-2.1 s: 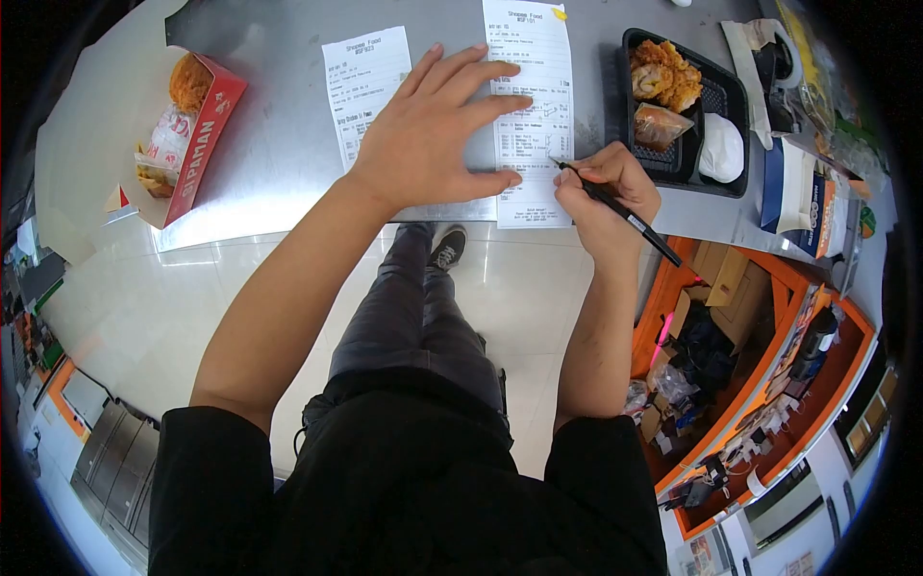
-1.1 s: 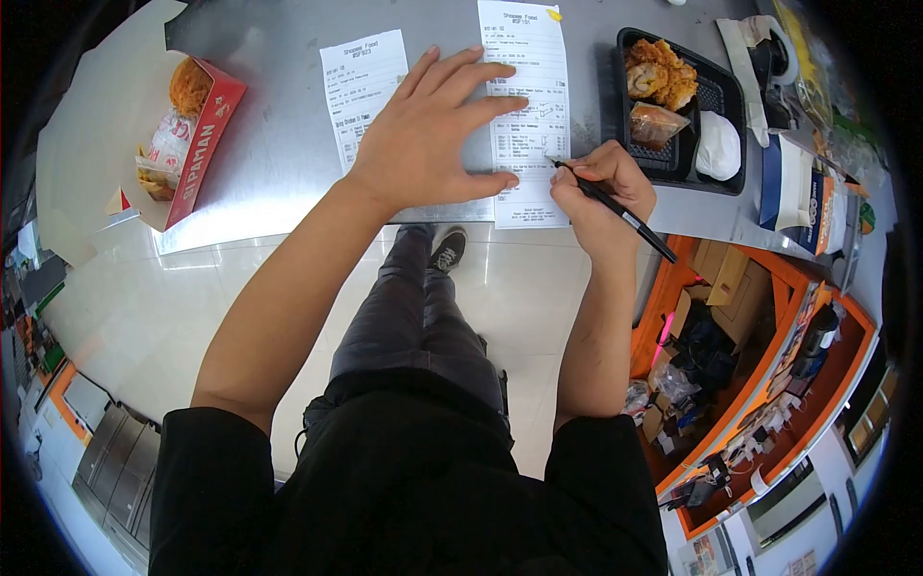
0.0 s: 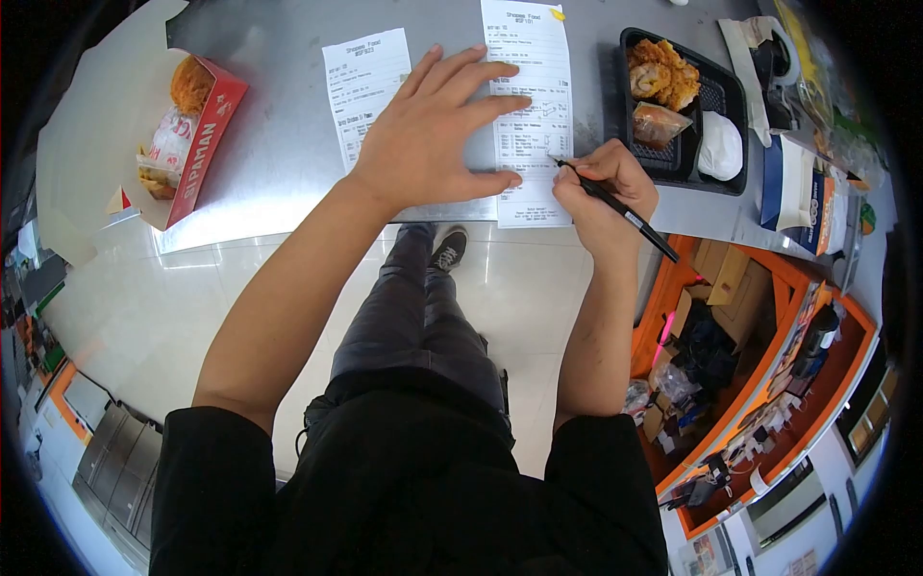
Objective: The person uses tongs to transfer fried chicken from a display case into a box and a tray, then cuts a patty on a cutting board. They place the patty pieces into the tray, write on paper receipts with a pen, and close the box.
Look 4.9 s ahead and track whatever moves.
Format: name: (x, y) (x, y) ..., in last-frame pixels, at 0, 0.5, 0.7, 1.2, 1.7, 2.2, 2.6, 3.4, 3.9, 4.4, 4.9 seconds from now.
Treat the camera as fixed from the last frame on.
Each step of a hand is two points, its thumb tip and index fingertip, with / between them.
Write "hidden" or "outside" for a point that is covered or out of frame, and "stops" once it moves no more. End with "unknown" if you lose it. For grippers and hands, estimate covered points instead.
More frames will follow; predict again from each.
black pen: (617, 207) (616, 207) (616, 207) (615, 206) (560, 210) (538, 132) stops
short receipt: (366, 95) (366, 95) (366, 95) (366, 95) (366, 95) (366, 95) (366, 95) (382, 104) (406, 89) (438, 77) (431, 86)
small sauce packet: (659, 125) (659, 125) (659, 125) (659, 125) (659, 125) (656, 119) (734, 113) (716, 82) stops
right hand: (563, 176)/(588, 180) (562, 175)/(589, 181) (562, 175)/(589, 181) (563, 175)/(591, 180) (567, 159)/(563, 125) (670, 133)/(679, 105) (757, 117)/(758, 107) (405, 100)/(383, 73) (483, 26)/(468, 14) (664, 110)/(670, 113) (732, 75)/(724, 81)

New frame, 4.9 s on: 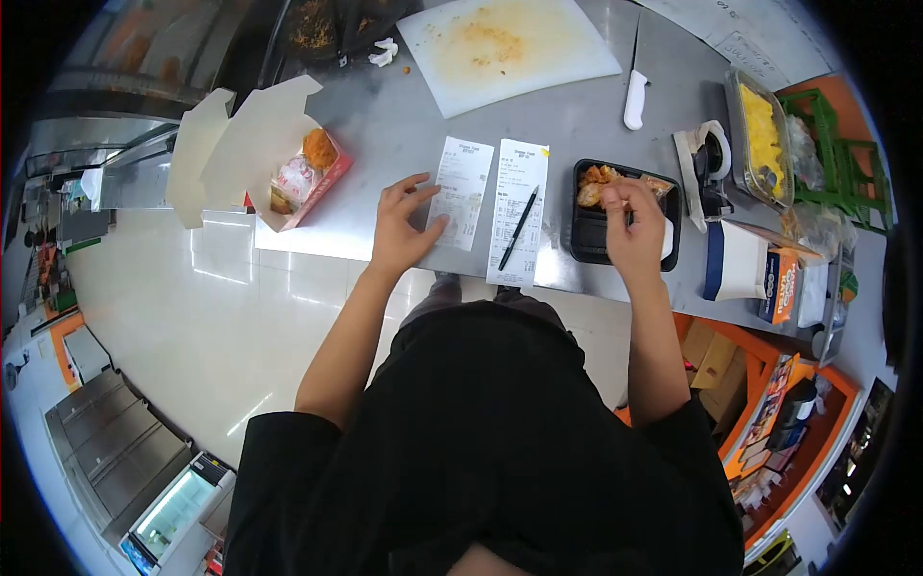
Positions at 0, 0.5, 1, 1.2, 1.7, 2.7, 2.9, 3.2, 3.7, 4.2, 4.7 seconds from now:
black pen: (519, 228) (519, 228) (519, 228) (513, 239) (537, 226) (483, 226) stops
long receipt with yellow stain: (518, 213) (518, 213) (518, 213) (518, 213) (498, 205) (499, 195) stops
short receipt: (460, 193) (460, 193) (460, 193) (460, 193) (416, 192) (373, 185) stops
left hand: (445, 222)/(437, 193) (419, 237)/(415, 222) (417, 247)/(417, 221) (444, 225)/(449, 181) (418, 226)/(415, 180) stops
right hand: (609, 191)/(610, 194) (604, 217)/(606, 217) (550, 250)/(541, 239) (529, 227)/(523, 215) (490, 209)/(494, 201) (438, 211)/(448, 206) (439, 211)/(450, 208) (438, 213)/(448, 211) (438, 218)/(448, 216) (439, 223)/(449, 220) (443, 218)/(452, 213)

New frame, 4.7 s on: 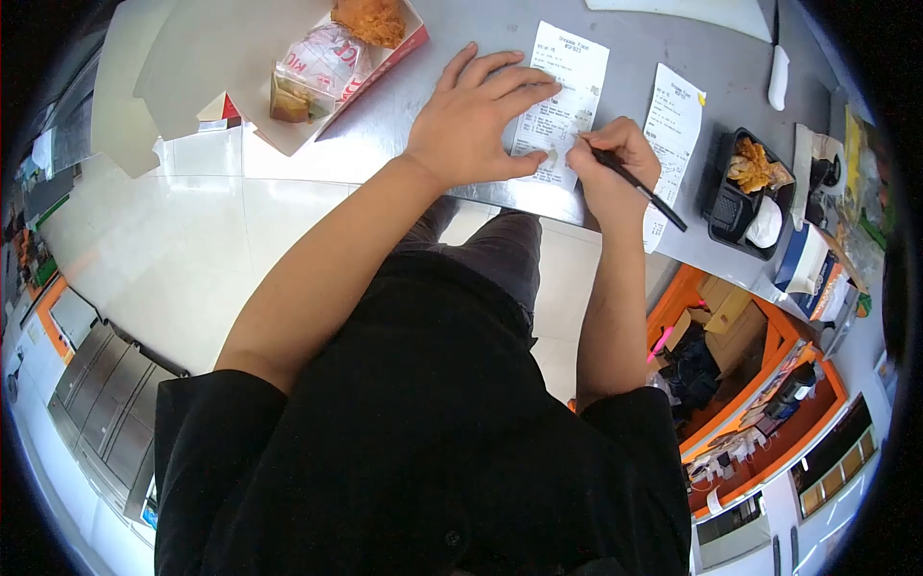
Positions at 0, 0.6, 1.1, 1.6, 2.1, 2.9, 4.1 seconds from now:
black pen: (636, 183) (584, 69) stops
red and white chicken box: (336, 68) (336, 68) (327, 81) (349, 78) (355, 91) (378, 94) (364, 85)
left hand: (538, 157)/(554, 82) (212, 80)/(122, 63) (286, 153)/(246, 131) (290, 114)/(297, 89) (290, 128)/(278, 115) (358, 162)/(339, 86) (354, 165)/(358, 118)
right hand: (574, 149)/(593, 146) outside (359, 55)/outside (364, 55)/(431, 27) (396, 60)/(454, 43) (456, 150)/(400, 48) (451, 121)/(372, 101)

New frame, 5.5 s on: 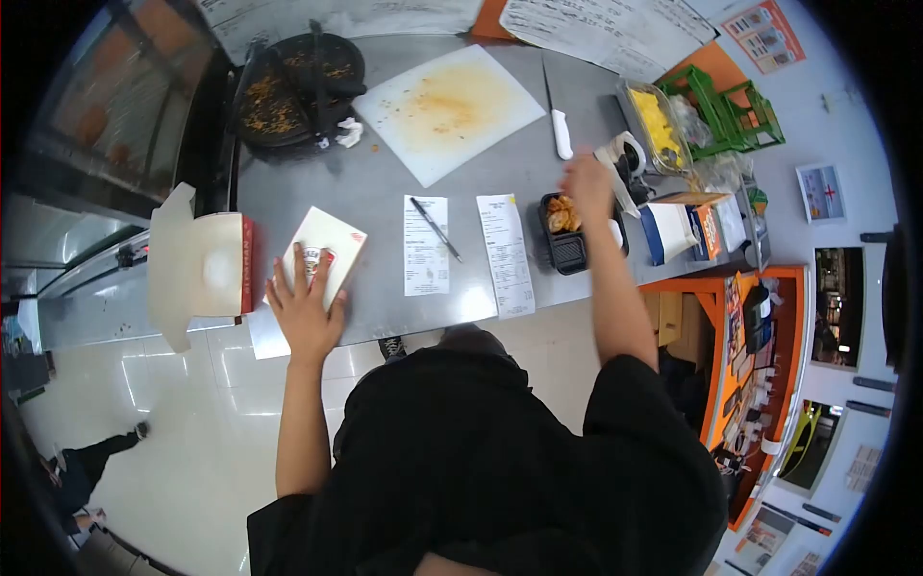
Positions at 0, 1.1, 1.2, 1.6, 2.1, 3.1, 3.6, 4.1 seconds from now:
left hand: (347, 293)/(330, 251) (345, 281)/(322, 242) (340, 283)/(317, 249) (350, 289)/(325, 254) (347, 294)/(330, 267) (315, 248)/(294, 238) (316, 255)/(306, 278) (406, 291)/(388, 285)
right hand: (581, 156)/(566, 166) (641, 202)/(642, 203) (643, 201)/(644, 205) (541, 233)/(540, 232) (351, 275)/(357, 275) (381, 164)/(389, 163) (427, 87)/(435, 85) (551, 136)/(572, 127)

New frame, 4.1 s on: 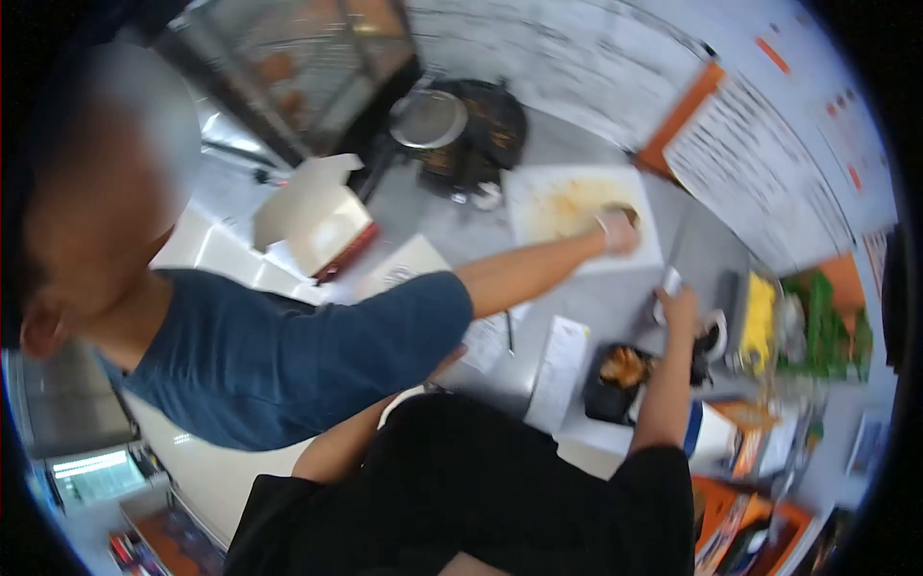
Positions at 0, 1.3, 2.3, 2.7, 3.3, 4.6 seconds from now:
white-handled knife: (672, 276) (645, 238) (650, 226) stops
left hand: (450, 352)/(442, 339) (645, 187)/(645, 168) (653, 176)/(654, 153) (640, 180)/(639, 161) (648, 175)/(651, 153) (646, 181)/(648, 162)
right hand: (658, 288)/(682, 288) (650, 263)/(652, 278) (658, 252)/(656, 274) stops

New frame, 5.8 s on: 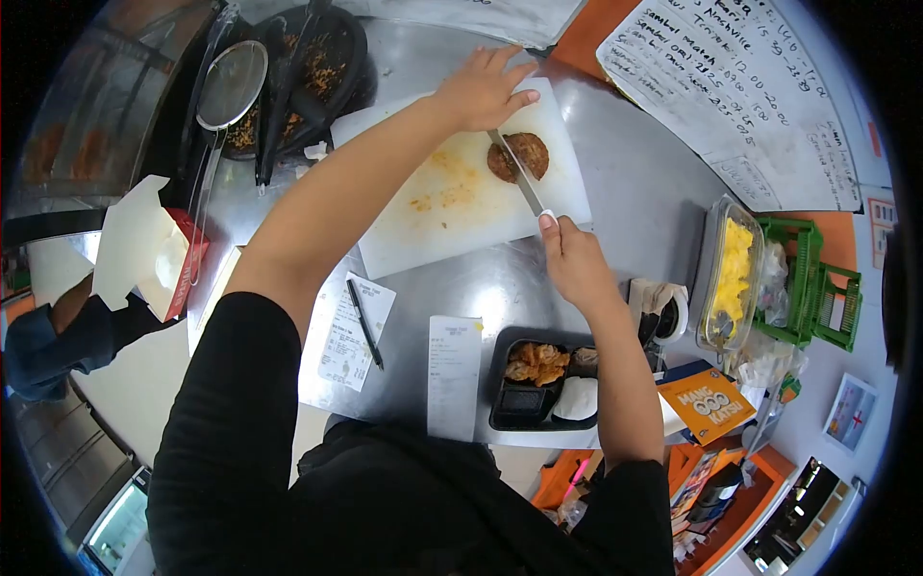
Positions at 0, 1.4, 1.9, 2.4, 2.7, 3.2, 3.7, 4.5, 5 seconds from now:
white-handled knife: (524, 184) (537, 174) (578, 156) (602, 220) (602, 220) (602, 220) (602, 220) (602, 220) hidden
round brown patty: (518, 157) (518, 157) (518, 157) (518, 157) (518, 157) (518, 157) (518, 157) (548, 159) (573, 184)
black tongs: (286, 89) (286, 89) (286, 89) (297, 40) (330, 35) (581, 256) (553, 238) (571, 227) (602, 274)
left hand: (533, 97)/(533, 64) (289, 266)/(301, 199) (342, 440)/(333, 392) (290, 449)/(282, 411) (269, 439)/(264, 408) (271, 429)/(269, 400) (280, 461)/(277, 426) (328, 492)/(323, 452) (344, 480)/(342, 437)
right hand: (545, 216)/(553, 242) (567, 228)/(552, 257) (581, 196)/(615, 195) (255, 131)/(280, 67) (284, 130)/(315, 79) (544, 345)/(594, 315) (543, 319)/(585, 281) (585, 311)/(597, 280) (611, 368)/(631, 338)

